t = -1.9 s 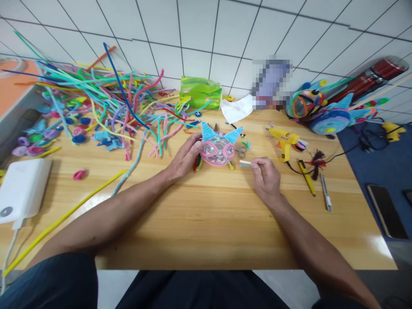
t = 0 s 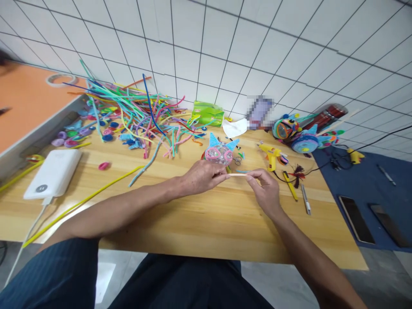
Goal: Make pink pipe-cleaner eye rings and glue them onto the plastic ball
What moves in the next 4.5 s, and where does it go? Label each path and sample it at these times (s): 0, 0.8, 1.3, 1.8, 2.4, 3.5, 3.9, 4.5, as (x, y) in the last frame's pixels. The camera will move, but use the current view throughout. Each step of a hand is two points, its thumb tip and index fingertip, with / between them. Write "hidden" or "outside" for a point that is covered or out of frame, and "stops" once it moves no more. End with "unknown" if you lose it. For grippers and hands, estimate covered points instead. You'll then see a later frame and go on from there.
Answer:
thin wooden stick: (238, 175) (224, 177) (224, 180) (225, 183) (220, 179) stops
yellow hot glue gun: (272, 154) (272, 154) (272, 154) (272, 154) (272, 154) (275, 148) (260, 158) (247, 162)
left hand: (228, 176)/(220, 181) (213, 178)/(209, 181) (212, 179)/(206, 186) (215, 186)/(210, 189) (213, 173)/(203, 146) (221, 173)/(221, 147) (223, 172)/(219, 144) (220, 170)/(218, 144)
right hand: (246, 175)/(245, 178) (235, 177)/(233, 180) (234, 180)/(232, 182) (236, 178)/(235, 182) (246, 175)/(246, 175) (268, 154)/(268, 153) (255, 167)/(252, 167) (246, 169)/(242, 166)

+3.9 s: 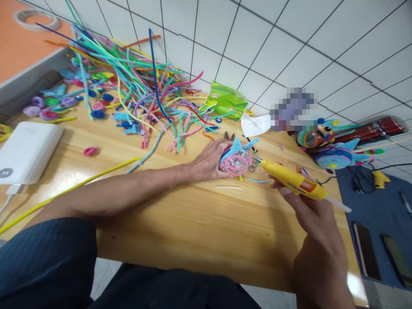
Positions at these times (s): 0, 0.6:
yellow hot glue gun: (291, 179) (271, 182)
right hand: (280, 187)/(274, 184) (270, 189)/(264, 182)

